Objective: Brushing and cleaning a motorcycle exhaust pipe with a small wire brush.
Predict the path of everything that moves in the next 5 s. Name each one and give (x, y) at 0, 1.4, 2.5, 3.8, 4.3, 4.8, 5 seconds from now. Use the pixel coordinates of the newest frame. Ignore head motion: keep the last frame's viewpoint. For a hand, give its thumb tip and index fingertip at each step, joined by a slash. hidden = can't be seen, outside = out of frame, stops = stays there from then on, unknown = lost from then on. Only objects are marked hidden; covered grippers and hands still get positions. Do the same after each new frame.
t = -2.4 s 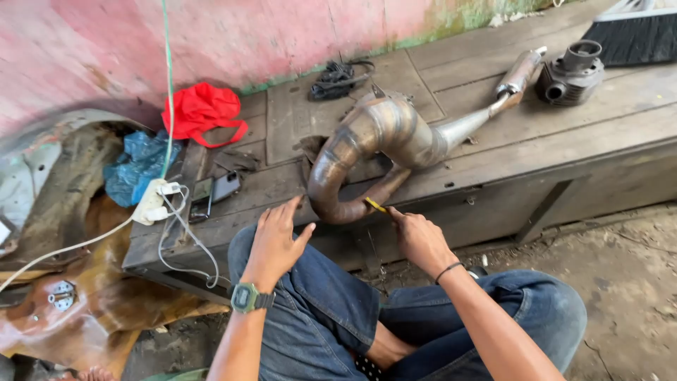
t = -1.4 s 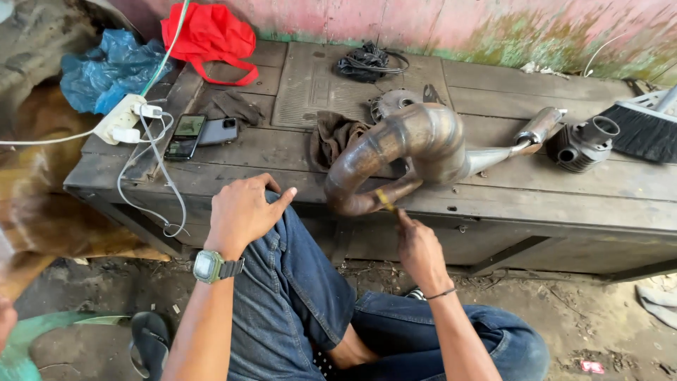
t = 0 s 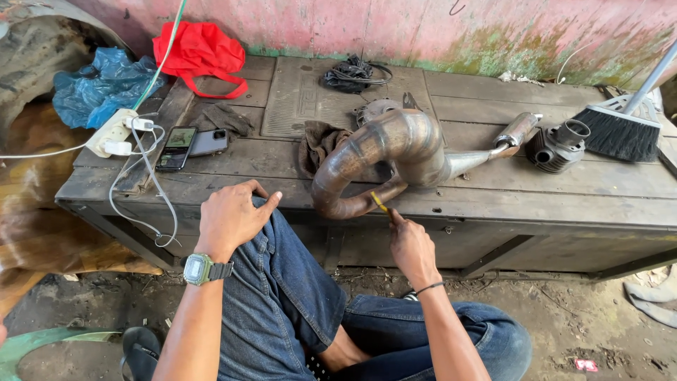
left hand: (280, 193)/(265, 203) (282, 196)/(266, 203) (295, 277)/(294, 265) (213, 317)/(210, 324) unknown

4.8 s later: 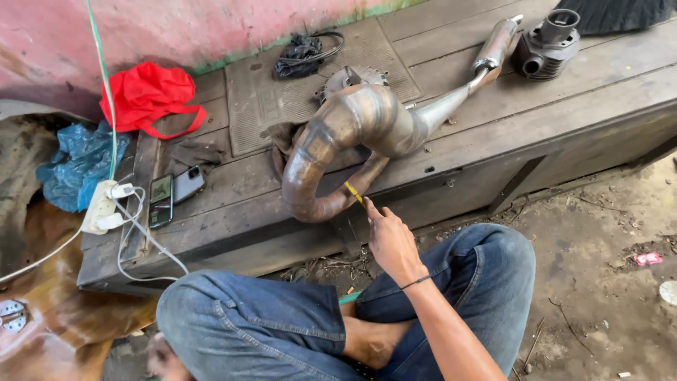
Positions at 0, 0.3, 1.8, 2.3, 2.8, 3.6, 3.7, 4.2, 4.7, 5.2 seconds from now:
curved metal motorcycle exhaust pipe: (381, 119) (381, 119) (381, 119) (381, 119) (381, 119) (381, 119) (381, 119) (415, 155) (407, 150) (403, 143)
small yellow wire brush: (358, 196) (362, 191) (369, 198) (367, 192) (369, 184) (353, 195) (362, 186) (372, 198) (381, 211) (368, 213)
left hand: (143, 341)/(155, 333) (180, 307)/(174, 301) unknown
right hand: (377, 223)/(368, 198) (380, 220)/(369, 193) (383, 216)/(373, 192) (382, 213)/(374, 188) (387, 207)/(376, 182) (389, 221)/(365, 193) (390, 214)/(370, 188) (390, 218)/(379, 210) (387, 222)/(377, 206) (383, 224)/(372, 208)

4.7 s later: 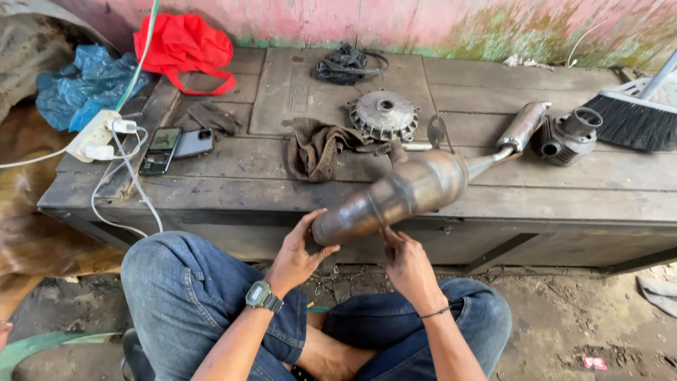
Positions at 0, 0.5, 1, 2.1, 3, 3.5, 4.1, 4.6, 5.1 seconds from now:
curved metal motorcycle exhaust pipe: (427, 181) (424, 174) (417, 170) stops
small yellow wire brush: (386, 230) (373, 228) (373, 224) (364, 222) (370, 220) (366, 225) (370, 220) (364, 225) (376, 217)
left hand: (336, 244)/(323, 206) (335, 243)/(321, 210) (330, 235)/(312, 202) (325, 229)/(309, 198) stops
right hand: (389, 241)/(383, 224) (385, 243)/(378, 224) (382, 243)/(376, 221) (376, 245)/(370, 221) (375, 239)/(371, 218) (376, 240)/(371, 220) (376, 238)/(371, 218) (375, 242)/(370, 221) (379, 234)/(377, 216)

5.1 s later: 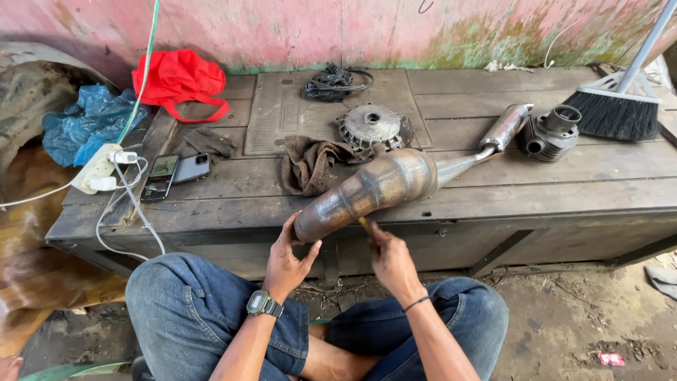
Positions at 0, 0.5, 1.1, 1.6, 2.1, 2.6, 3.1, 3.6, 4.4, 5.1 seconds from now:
small yellow wire brush: (367, 225) (372, 224) (364, 227) (363, 227) (364, 227) (364, 227) (365, 227) (374, 222) (357, 239) (364, 231)
right hand: (371, 242)/(368, 225) (375, 240)/(371, 222) (373, 244)/(369, 226) (373, 244)/(369, 227) (369, 233)/(367, 240) (371, 229)/(370, 236) (370, 232)/(366, 235) (377, 240)/(372, 226) (357, 252)/(358, 253) (362, 248)/(362, 248)

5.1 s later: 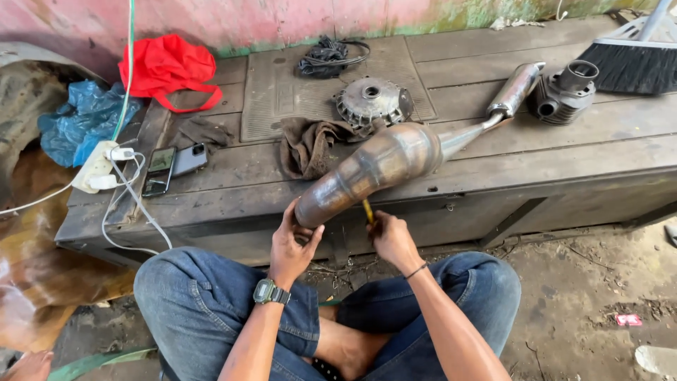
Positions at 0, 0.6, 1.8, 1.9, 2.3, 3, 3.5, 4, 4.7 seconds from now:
small yellow wire brush: (368, 212) (370, 208) (383, 196) (390, 196) (392, 194) (386, 198) (385, 196) (383, 197) (377, 196)
right hand: (367, 229)/(367, 229) (375, 218)/(370, 219) (383, 206)/(386, 208) (388, 201)/(389, 201) (391, 209)/(394, 216) (382, 202)/(383, 211) (384, 200)/(384, 207) (383, 199)/(384, 206) (377, 197)/(378, 203)

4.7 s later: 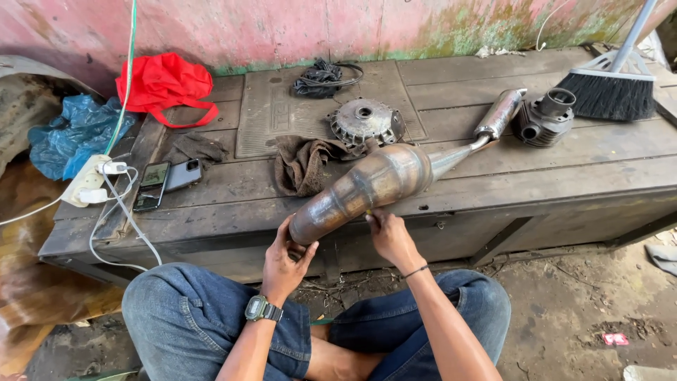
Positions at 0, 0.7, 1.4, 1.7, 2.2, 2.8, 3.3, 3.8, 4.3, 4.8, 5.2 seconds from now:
right hand: (370, 216)/(370, 222) (376, 220)/(376, 226) (382, 221)/(382, 227) (383, 224)/(382, 228) (377, 223)/(377, 227) (380, 223)/(379, 229) (378, 223)/(376, 228) (375, 218)/(373, 221) (374, 215)/(377, 222) (380, 221)/(380, 215) (384, 223)/(382, 227)

